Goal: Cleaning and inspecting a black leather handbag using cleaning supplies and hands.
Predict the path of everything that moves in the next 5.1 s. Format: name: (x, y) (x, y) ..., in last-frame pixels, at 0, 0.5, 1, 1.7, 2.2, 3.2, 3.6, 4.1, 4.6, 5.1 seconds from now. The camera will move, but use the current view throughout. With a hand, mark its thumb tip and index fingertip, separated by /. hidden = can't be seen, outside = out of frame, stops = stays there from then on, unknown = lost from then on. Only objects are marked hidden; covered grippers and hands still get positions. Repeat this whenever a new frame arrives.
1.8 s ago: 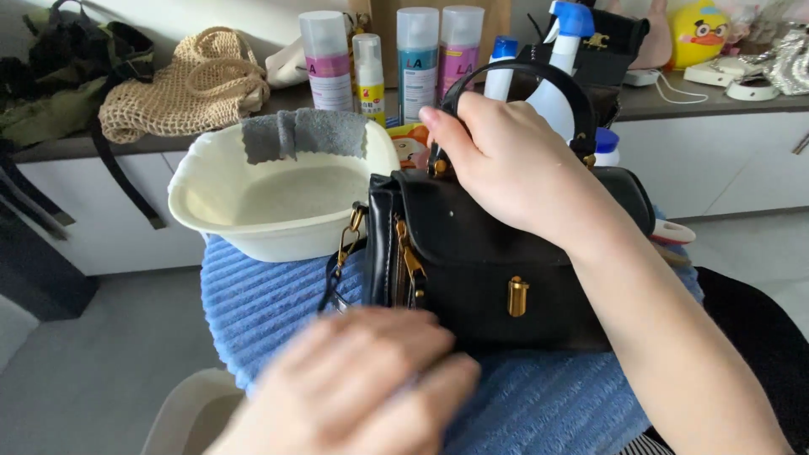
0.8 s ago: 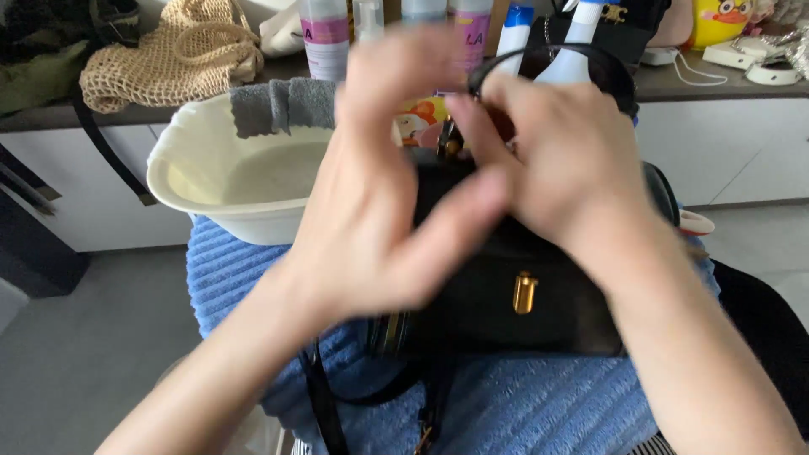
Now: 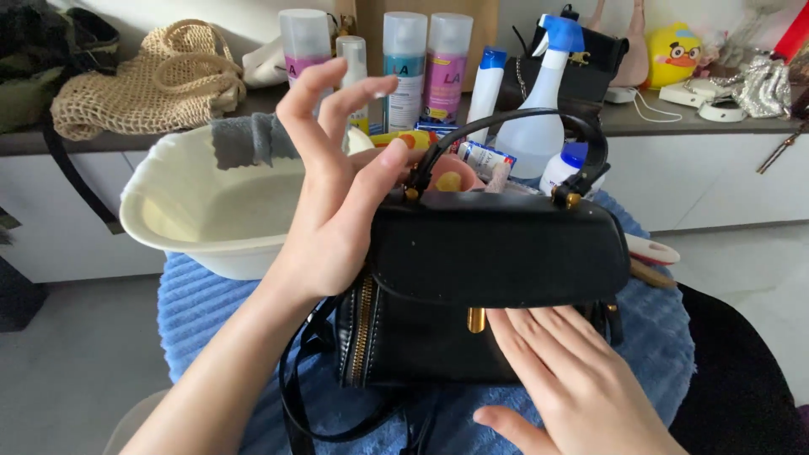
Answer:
black leather handbag: (487, 281) (480, 289) (484, 291) (478, 287) (482, 292) (479, 290) (481, 290) (482, 295) (470, 297) (470, 297)
left hand: (392, 146)/(345, 73) (386, 152)/(340, 84) (382, 147)/(338, 83) (382, 146)/(347, 86) (385, 147)/(354, 83) (362, 141)/(348, 87) (366, 141)/(347, 88) (376, 152)/(357, 96) (381, 159)/(380, 103) (388, 165)/(381, 98)
right hand: (477, 412)/(491, 314) (495, 375)/(522, 288) (503, 451)/(506, 339) (469, 376)/(484, 291) (518, 389)/(537, 304) (438, 382)/(426, 296) (421, 365)/(415, 269) (487, 306)/(483, 300) (495, 183)/(472, 115) (526, 169)/(488, 119)

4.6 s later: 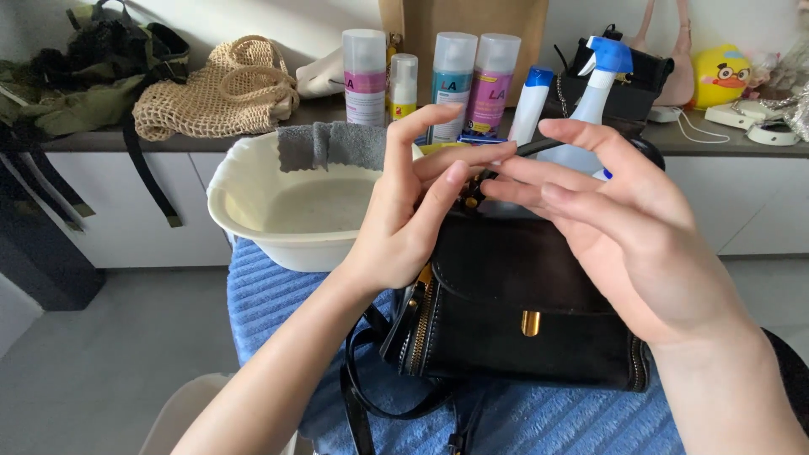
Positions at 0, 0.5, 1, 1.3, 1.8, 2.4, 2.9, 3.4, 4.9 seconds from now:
black leather handbag: (531, 291) (530, 291) (531, 291) (530, 289) (532, 290) (532, 290) (533, 290) (543, 306) (574, 310)
left hand: (458, 167)/(459, 120) (464, 172)/(460, 116) (462, 170)/(458, 116) (463, 171)/(460, 117) (452, 167)/(455, 118) (417, 157)/(443, 119) (402, 172)/(424, 119) (410, 191)/(436, 132) (449, 209)/(456, 155)
right hand: (557, 192)/(536, 133) (586, 181)/(549, 136) (600, 203)/(560, 144) (609, 189)/(559, 136) (483, 334)/(472, 288) (448, 346)/(451, 244) (422, 365)/(415, 264) (470, 341)/(569, 237) (593, 344)/(689, 261)

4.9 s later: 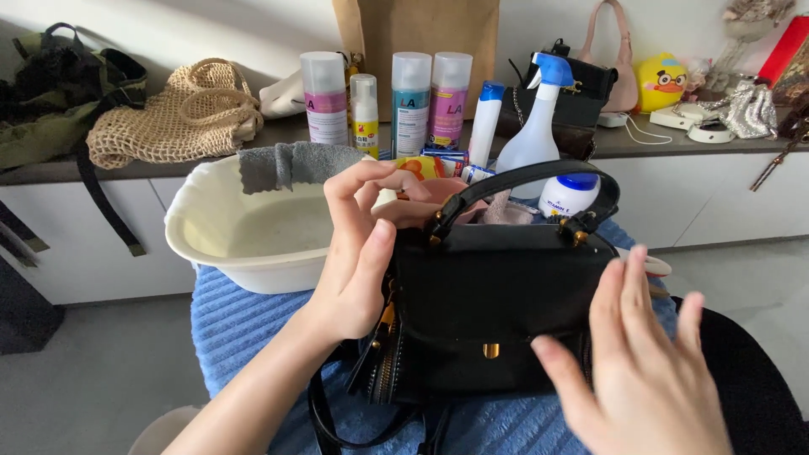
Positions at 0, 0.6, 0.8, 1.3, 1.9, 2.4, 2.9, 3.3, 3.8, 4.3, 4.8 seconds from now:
black leather handbag: (499, 310) (506, 315) (508, 320) (508, 318) (515, 324) (508, 321) (507, 320) (504, 322) (501, 319) (500, 321) (506, 328)
left hand: (383, 227)/(391, 176) (405, 274)/(405, 228) (426, 294)/(421, 250) (633, 453)/(661, 383) outside/(686, 353) (620, 450)/(664, 346) (612, 381)/(587, 288) (674, 441)/(688, 294) (657, 370)/(530, 243) (630, 369)/(519, 243) (654, 448)/(576, 294)
right hand: (541, 341)/(617, 258) (617, 245)/(590, 241) (620, 242)/(567, 239) (649, 274)/(588, 243) (667, 287)/(615, 247) (641, 282)/(588, 245) (661, 297)/(599, 248) (637, 291)/(590, 249) (628, 287)/(587, 242) (625, 283)/(579, 246) (625, 285)/(581, 250)

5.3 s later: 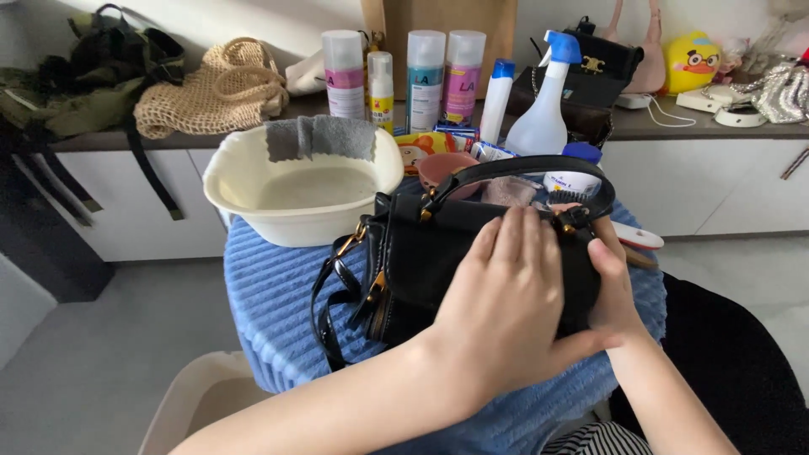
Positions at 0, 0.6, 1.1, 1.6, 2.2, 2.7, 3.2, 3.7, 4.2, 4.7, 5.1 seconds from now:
black leather handbag: (487, 281) (484, 276) (481, 270) (485, 267) (486, 232) (478, 233) (452, 205) (454, 215) (457, 227) stops
left hand: (618, 340)/(540, 219) (638, 334)/(544, 209) (495, 368)/(452, 247) (474, 263)/(403, 193) (474, 249)/(405, 194) (462, 239)/(407, 211) (430, 232)/(425, 203) (446, 256)/(404, 164) (453, 283)/(404, 185) (422, 251)/(401, 195) (446, 280)/(399, 198)
right hand: (589, 242)/(562, 208) (589, 253)/(571, 205) (592, 250)/(567, 202) (589, 251)/(562, 206) (563, 242)/(562, 240) (503, 271)/(561, 218) (449, 292)/(467, 218) (402, 292)/(430, 167) (465, 313)/(515, 206) (380, 351)/(408, 248) (440, 318)/(444, 229)

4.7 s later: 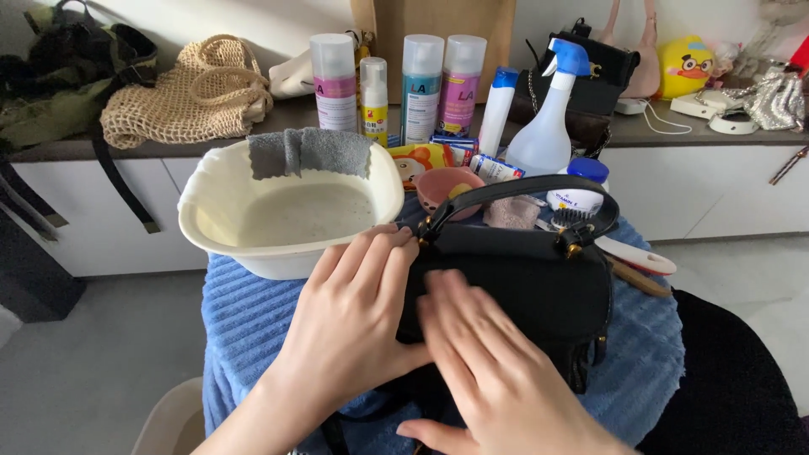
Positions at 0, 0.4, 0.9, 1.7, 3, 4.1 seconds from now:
left hand: (440, 310)/(415, 246) (468, 344)/(412, 248) (443, 340)/(405, 256) (484, 405)/(463, 310) (434, 408)/(466, 356) (424, 323)/(412, 274)
right hand: (393, 428)/(423, 307) (461, 388)/(466, 287) (396, 336)/(436, 243) (477, 429)/(491, 330) (512, 427)/(491, 363) (515, 426)/(496, 368)

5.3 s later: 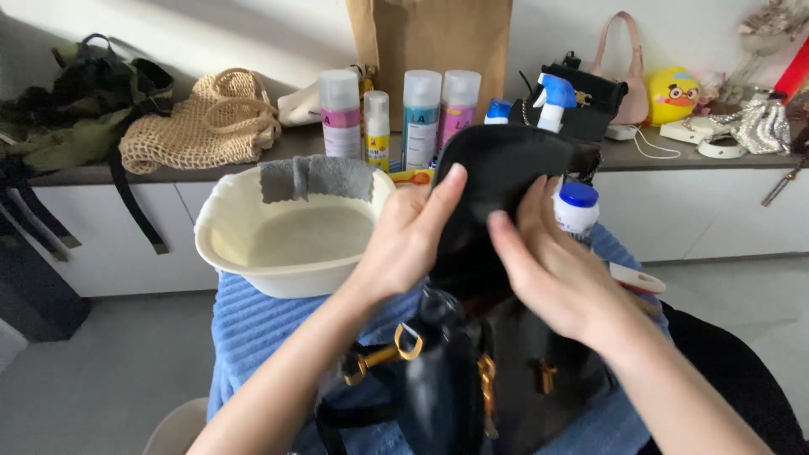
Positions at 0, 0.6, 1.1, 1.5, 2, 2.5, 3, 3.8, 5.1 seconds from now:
black leather handbag: (512, 341) (472, 300) (476, 287) (478, 290) (476, 290) (494, 305) (474, 289) (498, 305) (500, 288)
left hand: (461, 171)/(419, 224) (400, 176)/(427, 198) (396, 187)/(418, 197) (415, 179)/(449, 163) (385, 182)/(402, 157) (391, 184)/(411, 175) (393, 180)/(418, 156) (404, 196)/(411, 186) (416, 176)/(430, 179)
right hand: (496, 213)/(535, 177) (383, 288)/(391, 165) (403, 264)/(402, 168) (398, 251)/(429, 165) (389, 249)/(387, 164) (444, 206)/(499, 133) (399, 260)/(391, 169) (447, 203)/(516, 148) (565, 169)/(570, 146)

